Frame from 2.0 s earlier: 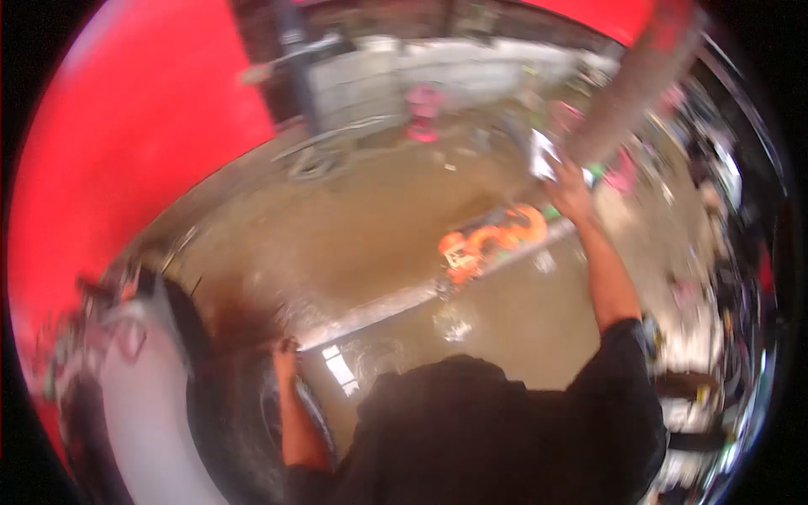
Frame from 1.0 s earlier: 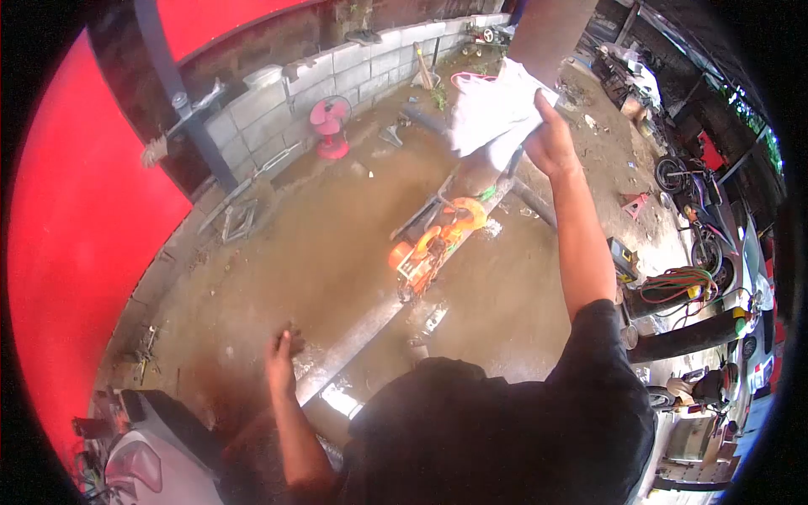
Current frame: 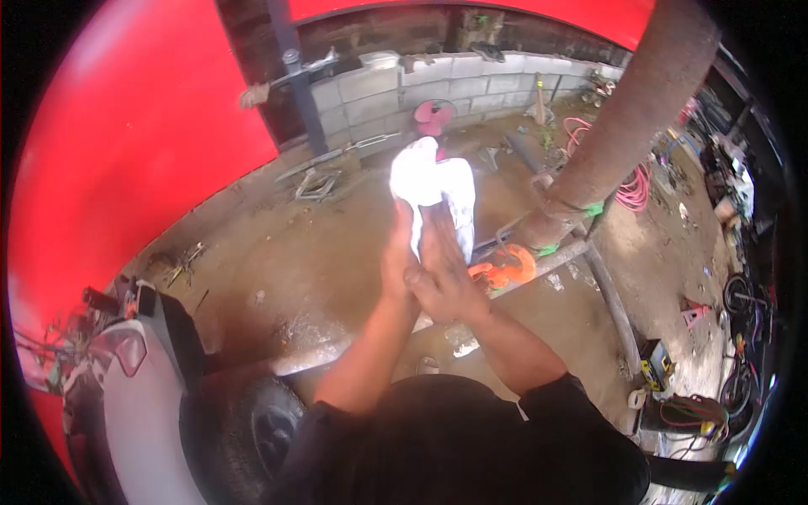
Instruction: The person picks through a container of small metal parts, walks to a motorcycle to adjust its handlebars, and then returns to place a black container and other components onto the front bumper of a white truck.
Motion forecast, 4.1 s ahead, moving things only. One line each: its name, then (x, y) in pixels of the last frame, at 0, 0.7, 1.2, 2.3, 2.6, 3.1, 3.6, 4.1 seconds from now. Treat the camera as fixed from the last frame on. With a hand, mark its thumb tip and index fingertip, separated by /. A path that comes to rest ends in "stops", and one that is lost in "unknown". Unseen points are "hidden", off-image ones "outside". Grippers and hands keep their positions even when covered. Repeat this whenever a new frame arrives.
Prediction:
white cloth rag: (432, 189) (447, 235) (438, 203) (400, 247) (371, 290) (360, 229) (176, 274) (321, 307)
left hand: (387, 204)/(419, 177) (477, 280)/(467, 249) (432, 228)/(414, 199) (415, 353)/(353, 266) (329, 290)/(330, 279) (353, 368)/(290, 284) (188, 320)/(163, 280) (326, 363)/(311, 329)
right hand: (400, 277)/(415, 195) (493, 197)/(423, 184) (442, 234)/(423, 227) (438, 225)/(396, 174) (382, 252)/(363, 232) (371, 203)/(376, 159) (304, 290)/(309, 257) (281, 301)/(286, 274)

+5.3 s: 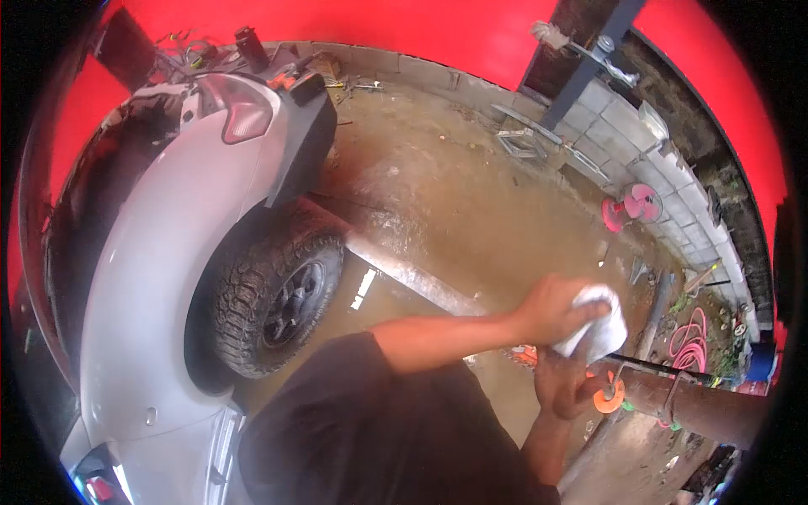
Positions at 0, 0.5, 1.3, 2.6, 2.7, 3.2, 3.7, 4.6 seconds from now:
white cloth rag: (596, 323) (656, 404) (673, 410) hidden hidden (665, 342) stops
left hand: (602, 317)/(596, 299) (673, 377)/(669, 358) (654, 417)/(658, 410) (419, 63)/(413, 54) (404, 59)/(398, 51) (367, 54)/(354, 54) (354, 19)/(342, 22) (289, 17)/(281, 20)
right hand: (611, 374)/(581, 311) (628, 365)/(618, 332) (561, 397)/(561, 385) (526, 191)/(525, 187) (519, 167)/(520, 167) (426, 63)/(430, 72) (403, 45)/(406, 53) (376, 37)/(380, 41)

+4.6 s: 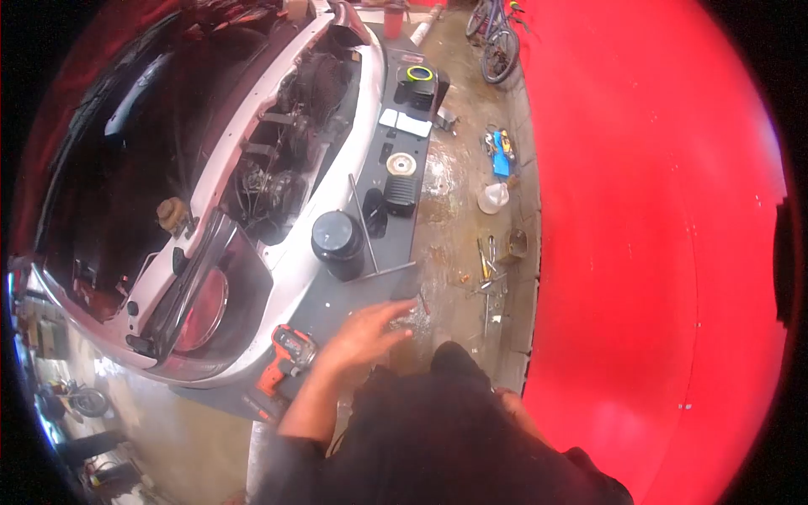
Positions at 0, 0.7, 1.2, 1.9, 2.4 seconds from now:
left hand: (408, 330)/(412, 300) (458, 305)/(440, 281) (437, 269)/(425, 247) (359, 269)/(318, 287) (365, 238)/(307, 268)
right hand: (496, 383)/(492, 385) (423, 141)/(429, 123) (407, 135)/(415, 115) (403, 137)/(406, 110) (388, 122)/(387, 97)

